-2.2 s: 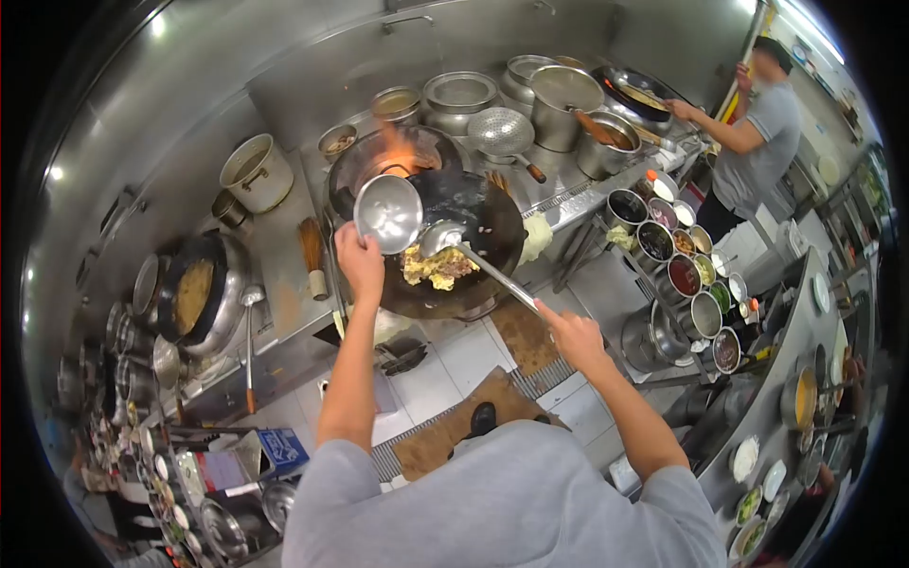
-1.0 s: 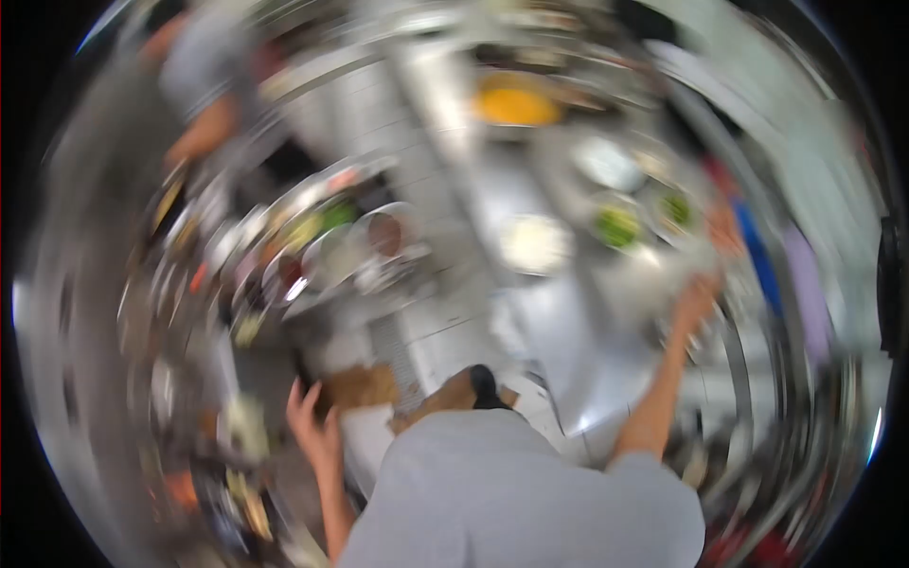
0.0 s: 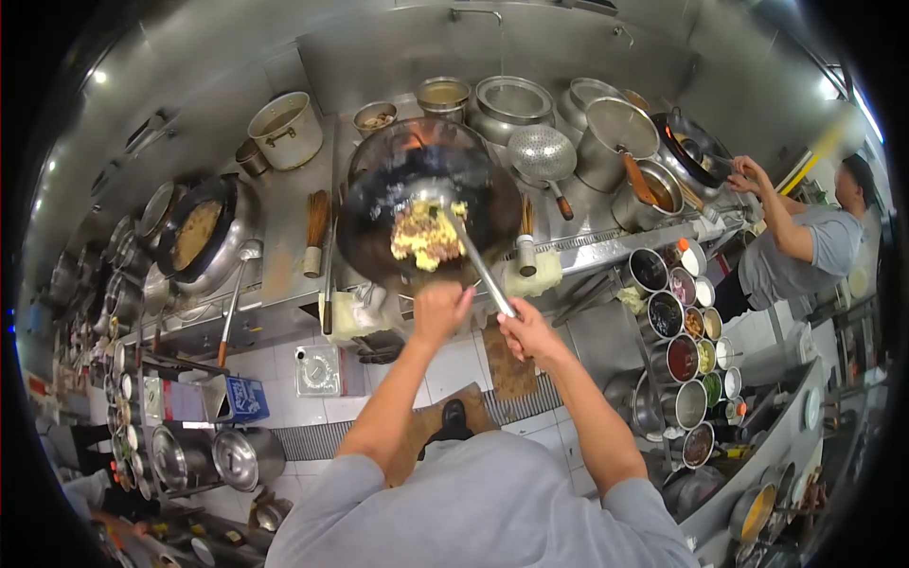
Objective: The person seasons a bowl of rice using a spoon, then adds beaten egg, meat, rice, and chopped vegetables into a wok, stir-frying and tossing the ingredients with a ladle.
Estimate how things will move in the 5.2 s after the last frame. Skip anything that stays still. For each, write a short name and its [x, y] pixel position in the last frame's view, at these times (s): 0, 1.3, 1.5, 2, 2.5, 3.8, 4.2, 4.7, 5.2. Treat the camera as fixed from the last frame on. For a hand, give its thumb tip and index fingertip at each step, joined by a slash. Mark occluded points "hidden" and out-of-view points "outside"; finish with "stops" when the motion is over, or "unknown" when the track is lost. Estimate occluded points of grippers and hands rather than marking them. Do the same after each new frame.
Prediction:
black wok: [428, 220] [420, 168] stops
long steel ladle with wooden grip: [466, 244] outside outside [724, 449] [503, 229] [497, 149] [454, 157] [458, 177] hidden
steel rice bowl: hidden [676, 555] [672, 551] [585, 427] [389, 353] [409, 124] [297, 177] [375, 155] [704, 437]
left hand: [474, 289]/[454, 299] [684, 538]/[679, 533] [673, 535]/[670, 532] [560, 416]/[558, 412] [373, 373]/[373, 375] [395, 130]/[397, 126] [291, 199]/[287, 198] [358, 178]/[358, 182] [671, 427]/[670, 421]
right hand: [498, 321]/[500, 305] outside outside [654, 503]/[667, 494] [518, 314]/[524, 291] [529, 221]/[532, 199] [480, 191]/[482, 175] [482, 197]/[478, 172] [679, 463]/[688, 461]

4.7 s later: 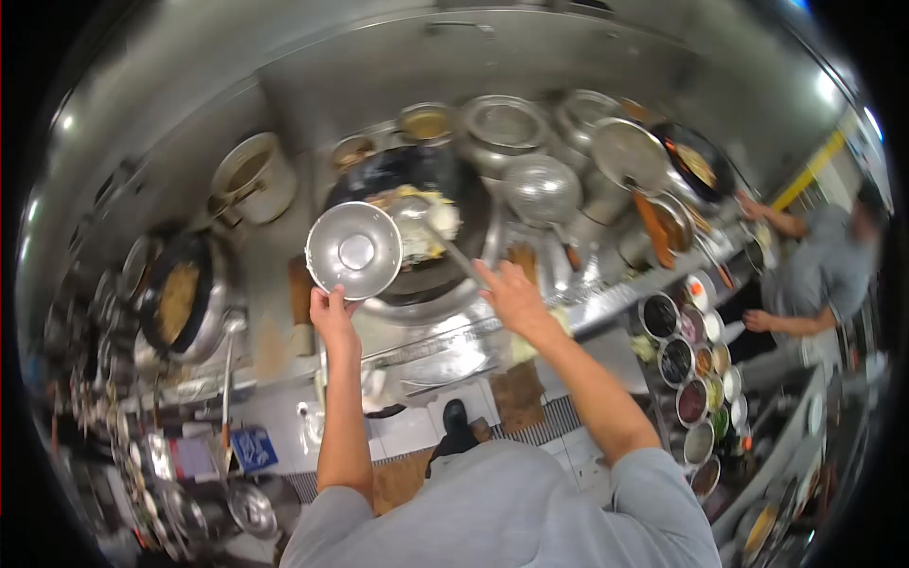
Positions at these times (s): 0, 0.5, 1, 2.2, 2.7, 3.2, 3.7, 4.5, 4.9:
long steel ladle with wooden grip: [454, 253] hidden hidden [452, 267] [452, 267] [452, 267] [445, 259] [432, 276] [467, 288]
steel rice bowl: [354, 251] [706, 487] outside stops
dark sauce bottle with orange cap: [731, 443] [731, 443] [731, 443] [731, 443] [701, 419] [640, 372] [527, 241] [547, 276] [742, 425]
left hand: [337, 282]/[338, 286] [678, 500]/[679, 490] [635, 476]/[649, 473] [447, 405]/[436, 387] [485, 446]/[482, 439] [597, 378]/[613, 379] [468, 288]/[499, 294] [463, 313]/[461, 319] [494, 394]/[495, 384]
right hand: [487, 289]/[481, 259] [686, 516]/[694, 512] [670, 536]/[683, 534] [738, 451]/[751, 453] [756, 428]/[768, 422] [704, 403]/[738, 331] [502, 248]/[523, 202] [529, 263]/[557, 245] [750, 419]/[764, 416]

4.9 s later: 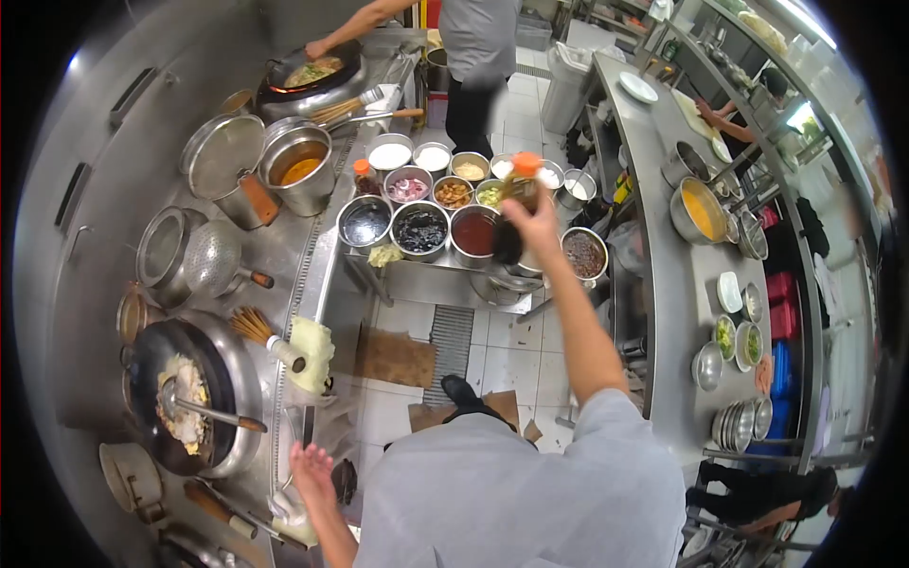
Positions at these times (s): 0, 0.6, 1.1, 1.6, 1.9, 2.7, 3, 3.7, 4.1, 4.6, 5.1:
black wok: [180, 396] [180, 396] [180, 396] [180, 396] [179, 398] [175, 430] [173, 429] [165, 425] [165, 425] [165, 425] [162, 418]
long steel ladle with wooden grip: [206, 410] [206, 410] [189, 427] [175, 419] [177, 446] [187, 452] [199, 435] [135, 480] [157, 482] [120, 449] [118, 410]
dark sauce bottle with orange cap: [516, 209] [576, 211] [550, 237] stops
white cloth: [286, 508] [286, 508] [282, 501] [233, 490] [222, 442] [222, 474] [219, 467] [182, 472] [229, 507] [265, 531] [221, 456]
left hand: [292, 450]/[295, 438] [342, 502]/[343, 503] [285, 501]/[264, 501] [216, 502]/[219, 484] [204, 439]/[206, 437] [214, 477]/[212, 475] [206, 468]/[205, 466] [171, 472]/[166, 466] [213, 513]/[211, 498] [245, 536]/[248, 522] [210, 452]/[206, 450]
right hand: [502, 202]/[528, 174] [565, 196]/[579, 192] [231, 428]/[209, 410] [218, 440]/[202, 411] [233, 436]/[200, 426] [226, 432]/[196, 427] [269, 445]/[240, 427] [220, 491]/[220, 481] [197, 490]/[186, 461] [88, 436]/[96, 434] [92, 395]/[99, 392]

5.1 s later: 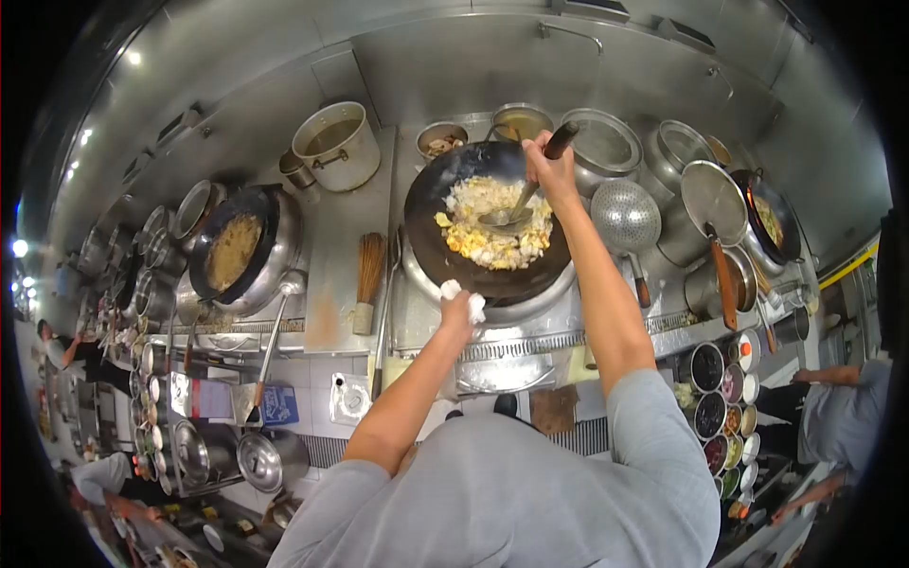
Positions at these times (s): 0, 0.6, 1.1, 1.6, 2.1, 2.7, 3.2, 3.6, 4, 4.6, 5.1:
black wok: [489, 223] [472, 237] [465, 242] [463, 255] [482, 219] [483, 217] [483, 217] [483, 217] [483, 217] [483, 217] [473, 248]
long steel ladle with wooden grip: [527, 190] [514, 221] [502, 252] [511, 220] [494, 194] [487, 162] [539, 218] [478, 192] [473, 167] [545, 194] [485, 220]
white cloth: [464, 301] [454, 315] [444, 316] [426, 350] [444, 310] [351, 398] [366, 378] [353, 385] [365, 378] [452, 302] [442, 336]
left hand: [470, 291]/[467, 283] [458, 301]/[454, 296] [446, 305]/[444, 300] [436, 337]/[434, 321] [439, 285]/[452, 290] [335, 389]/[348, 378] [365, 368]/[368, 360] [355, 376]/[348, 364] [363, 365]/[368, 357] [457, 281]/[462, 287] [449, 325]/[448, 316]
right hand: [526, 138]/[535, 152] [538, 159]/[550, 185] [513, 198]/[527, 214] [552, 150]/[566, 169] [486, 133]/[499, 144] [466, 121]/[474, 128] [549, 164]/[559, 179] [491, 128]/[502, 138] [479, 108]/[489, 120] [563, 151]/[570, 167] [503, 176]/[514, 191]

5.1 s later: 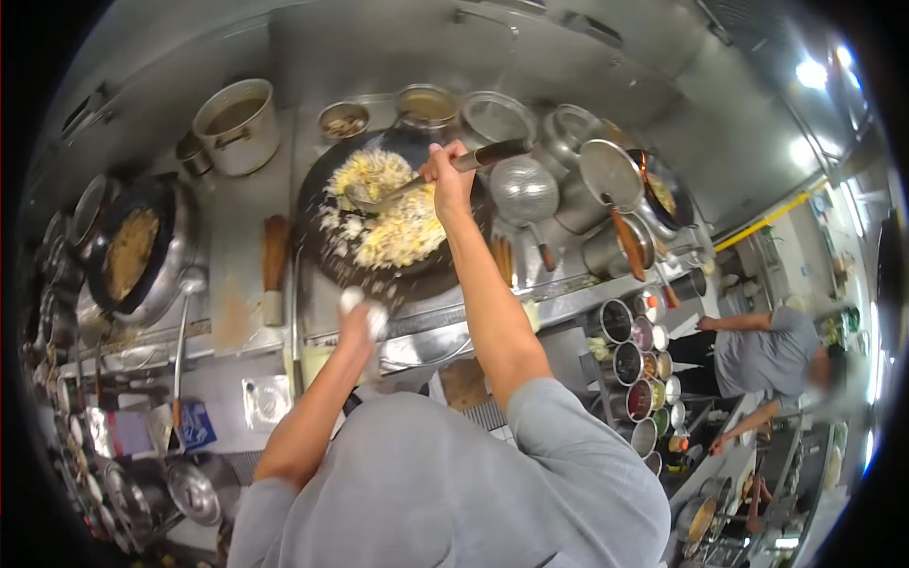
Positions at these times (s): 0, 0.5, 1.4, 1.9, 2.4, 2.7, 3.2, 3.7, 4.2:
black wok: [393, 216] [379, 244] [398, 189] [398, 189] [399, 191] [389, 217] [389, 212] [377, 210] [394, 197]
long steel ladle with wooden grip: [412, 185] [466, 193] [439, 216] [419, 214] [405, 226] [443, 227] [439, 235] [463, 265] [449, 206]
white cloth: [365, 312] [351, 360] [328, 327] [284, 357] [364, 281] [371, 313] [369, 299] [368, 282] [380, 276]
left hand: [371, 299]/[369, 290] [361, 337]/[360, 322] [315, 308]/[334, 305] [269, 346]/[284, 337] [346, 256]/[365, 259] [376, 288]/[376, 284] [371, 292]/[370, 282] [364, 271]/[363, 267] [378, 260]/[381, 263]
right hand: [432, 141]/[442, 156] [512, 129]/[522, 146] [457, 269]/[462, 231] [437, 261]/[441, 235] [447, 278]/[436, 243] [498, 279]/[476, 244] [498, 292]/[480, 258] [530, 305]/[505, 269] [460, 189]/[469, 184]

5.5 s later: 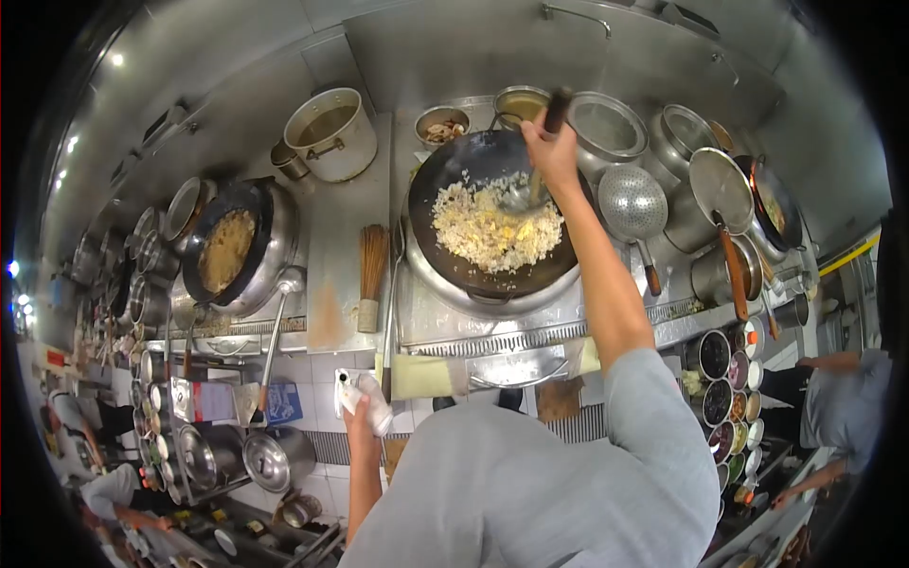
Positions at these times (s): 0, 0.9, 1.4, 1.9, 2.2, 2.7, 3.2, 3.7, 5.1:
black wok: [497, 214] [497, 214] [497, 214] [497, 214] [500, 215] [487, 235] [480, 251] [479, 269] [489, 213]
long steel ladle with wooden grip: [537, 173] [499, 185] [489, 166] [526, 186] [554, 201] [534, 225] [536, 258] [563, 223] [548, 202]
white cloth: [365, 400] [369, 394] [353, 400] [394, 374] [456, 299] [470, 313] [458, 331] [443, 372] [355, 398]
left hand: [364, 397]/[357, 384] [367, 380]/[362, 369] [355, 391]/[348, 380] [389, 358]/[395, 351] [439, 277]/[463, 282] [475, 295]/[479, 294] [456, 326]/[459, 321] [454, 346]/[451, 330] [354, 391]/[345, 379]
right hand: [533, 121]/[542, 134] [518, 114]/[528, 131] [487, 107]/[495, 119] [525, 133]/[533, 145] [556, 145]/[567, 163] [563, 165]/[571, 185] [569, 197]/[581, 215] [615, 162]/[627, 186] [541, 149]/[549, 161]

